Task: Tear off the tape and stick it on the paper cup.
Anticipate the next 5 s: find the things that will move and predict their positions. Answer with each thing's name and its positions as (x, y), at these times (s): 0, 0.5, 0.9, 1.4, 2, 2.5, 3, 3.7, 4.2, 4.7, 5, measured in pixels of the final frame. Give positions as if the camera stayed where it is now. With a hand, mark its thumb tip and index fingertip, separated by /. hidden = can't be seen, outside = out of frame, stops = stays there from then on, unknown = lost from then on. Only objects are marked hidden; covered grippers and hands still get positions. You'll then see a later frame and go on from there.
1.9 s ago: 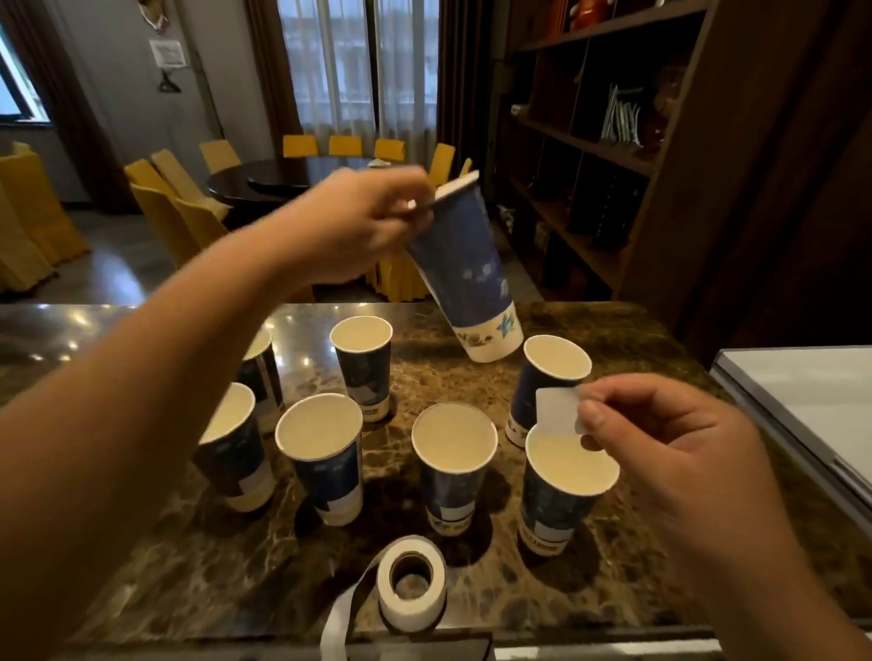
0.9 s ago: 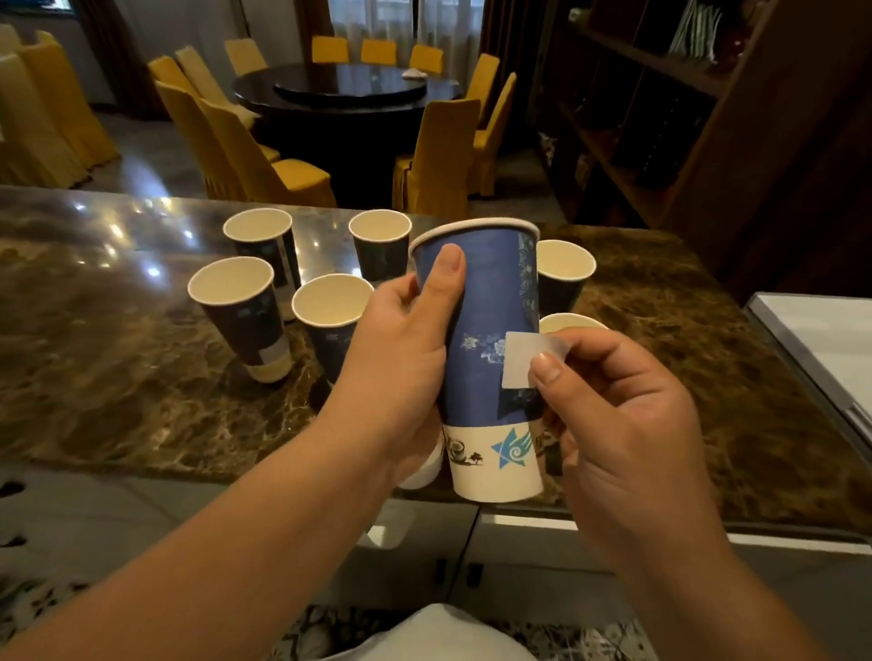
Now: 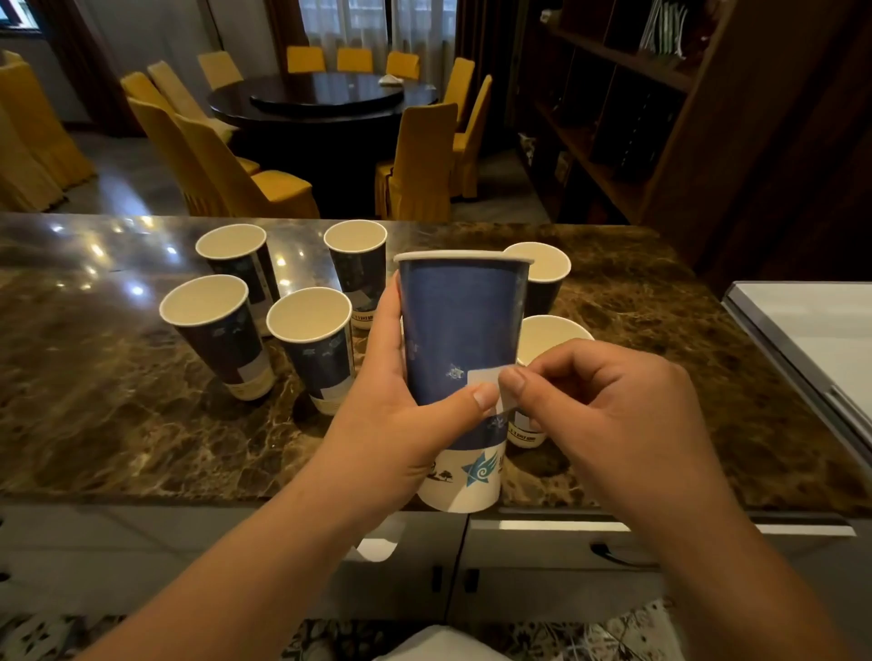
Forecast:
blue paper cup: (463, 375) (474, 356) (479, 279) (458, 199) (437, 274) stops
blue paper cup: (542, 279) (542, 279) (542, 279) (542, 279) (542, 279) (542, 279) (545, 268) (314, 245) (199, 498) (223, 413) (234, 408)
piece of white tape: (490, 390) (487, 377) (476, 311) (464, 231) (444, 277) (431, 306) stops
left hand: (505, 401)/(434, 262) (498, 356)/(464, 261) (474, 248)/(459, 186) (454, 196)/(450, 144) (437, 277)/(427, 233) (463, 243)/(454, 200) (514, 271)/(520, 261) (407, 364)/(438, 306) (248, 517)/(257, 470) (278, 464)/(230, 404) (288, 465)/(245, 409)
right hand: (511, 371)/(510, 382) (511, 350)/(503, 313) (502, 278)/(518, 205) (459, 171)/(474, 119) (443, 275)/(451, 244) (473, 262)/(478, 211) (525, 285)/(532, 229) (400, 167)/(420, 203) (369, 502)/(371, 484) (373, 498)/(372, 469) (368, 489)/(375, 459)

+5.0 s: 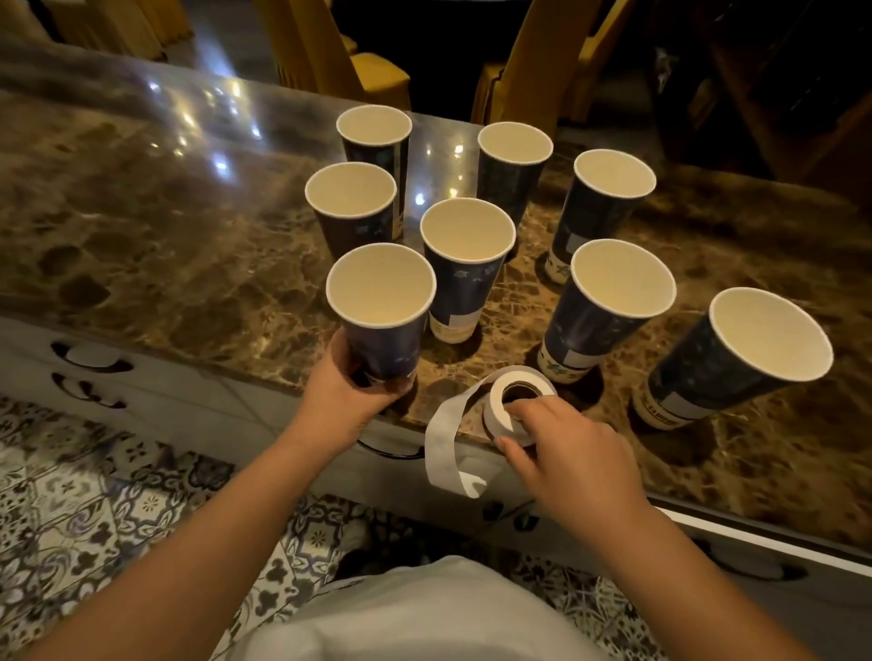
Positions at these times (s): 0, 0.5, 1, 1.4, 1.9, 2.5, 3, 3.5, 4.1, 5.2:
blue paper cup: (383, 320) (386, 317) (386, 317) (386, 317) (386, 317) (386, 317) (386, 317) (386, 317) (386, 317) (587, 393)
piece of white tape: hidden hidden hidden hidden (595, 434) (644, 433) (584, 437) (566, 463) (558, 457) (613, 437)
left hand: (411, 387)/(376, 320) (455, 430)/(454, 441) (495, 483)/(503, 468) (525, 444)/(547, 438) (575, 454)/(593, 452) (524, 430)/(544, 435) (592, 426)/(587, 466) (585, 477)/(577, 479) (415, 385)/(334, 335) (598, 438)/(563, 384)
right hand: (496, 434)/(503, 404) (526, 455)/(515, 425) (520, 436)/(507, 432) (566, 439)/(609, 405) (593, 452)/(584, 457) (668, 426)/(658, 440) (595, 456)/(594, 443) (573, 468)/(563, 447) (580, 454)/(575, 440) (612, 434)/(633, 428)

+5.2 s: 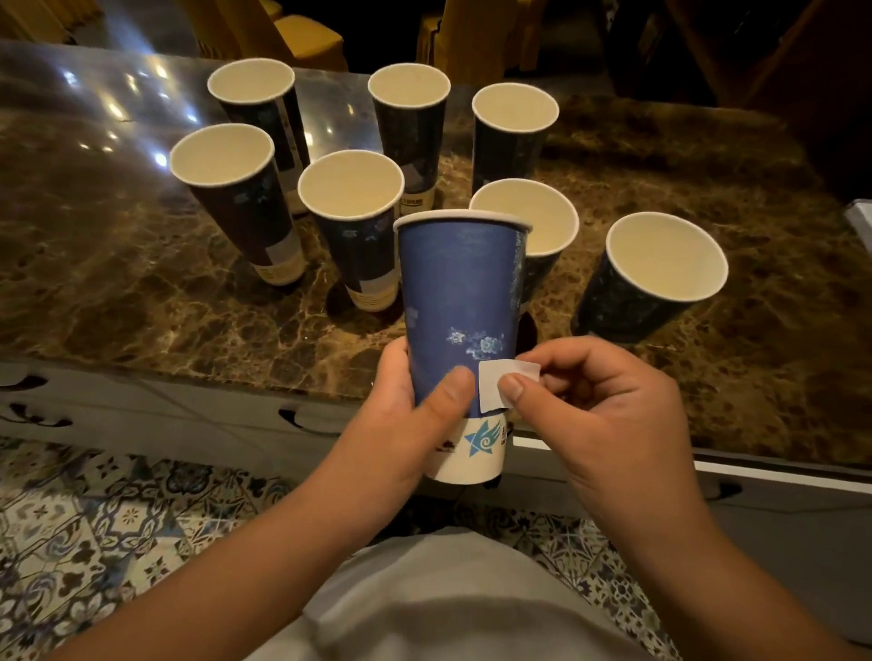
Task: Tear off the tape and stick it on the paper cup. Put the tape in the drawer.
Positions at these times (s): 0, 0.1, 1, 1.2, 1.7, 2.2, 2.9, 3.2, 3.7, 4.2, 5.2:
blue paper cup: (461, 341) (463, 341) (515, 299) (710, 48) outside (630, 153) (624, 159) stops
piece of white tape: (507, 384) (510, 385) (509, 382) (623, 229) (713, 72) (610, 199) (600, 214) stops
left hand: (474, 387)/(458, 337) (497, 414)/(463, 337) (543, 394)/(515, 271) (598, 249)/(586, 87) outside (620, 154)/(622, 90) (650, 22)/outside (466, 328)/(476, 293) (456, 389)/(441, 332) (416, 381)/(411, 359) (387, 400)/(392, 410)
right hand: (497, 381)/(510, 371) (506, 383)/(515, 370) (565, 368)/(542, 286) (699, 149)/outside outside (627, 159)/(666, 106) (672, 155)/(730, 70) (613, 384)/(594, 328) (476, 409)/(494, 368) (488, 408)/(513, 356) (420, 398)/(453, 343)

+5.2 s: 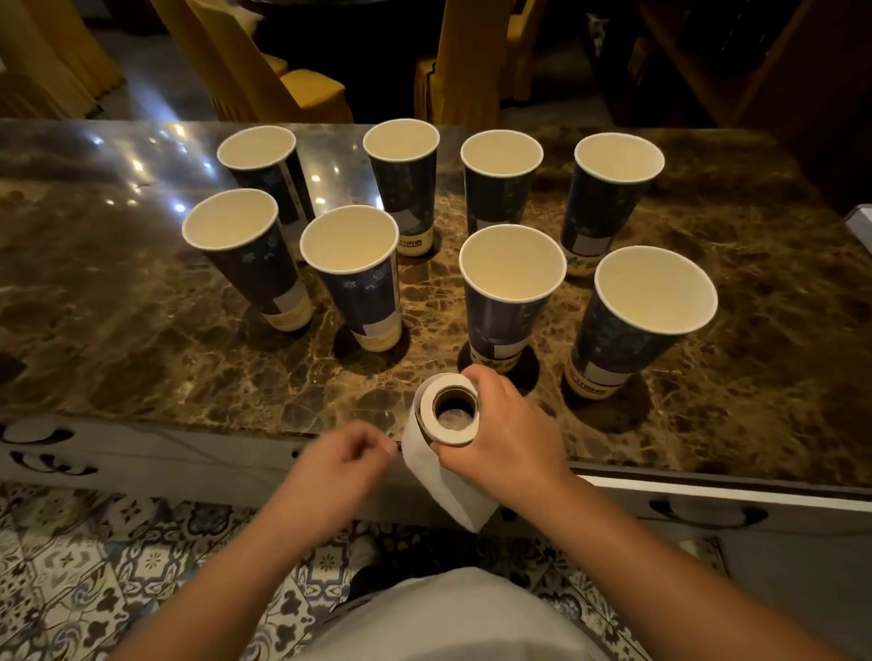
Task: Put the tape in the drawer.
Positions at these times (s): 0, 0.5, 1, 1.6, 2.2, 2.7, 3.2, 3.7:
white tape roll: (451, 410) (512, 450) (680, 451) (707, 476) (749, 514) (710, 550) (759, 577) (759, 577)
white drawer with black handle: (702, 508) (702, 508) (702, 508) (748, 582) (808, 660) (808, 660) (803, 642) (757, 580)
left hand: (393, 441)/(399, 451) (506, 453)/(514, 416) (669, 472)/(655, 426) (699, 479)/(685, 462) (754, 531)/(737, 535) (705, 564)/(685, 572) (685, 659)/(680, 512) (602, 570)/(619, 469)
right hand: (426, 438)/(455, 380) (490, 475)/(526, 385) (711, 538)/(743, 523) (702, 594)/(707, 599) (791, 527)/(751, 523) (740, 548)/(727, 554) (724, 634)/(745, 505) (721, 574)/(747, 462)

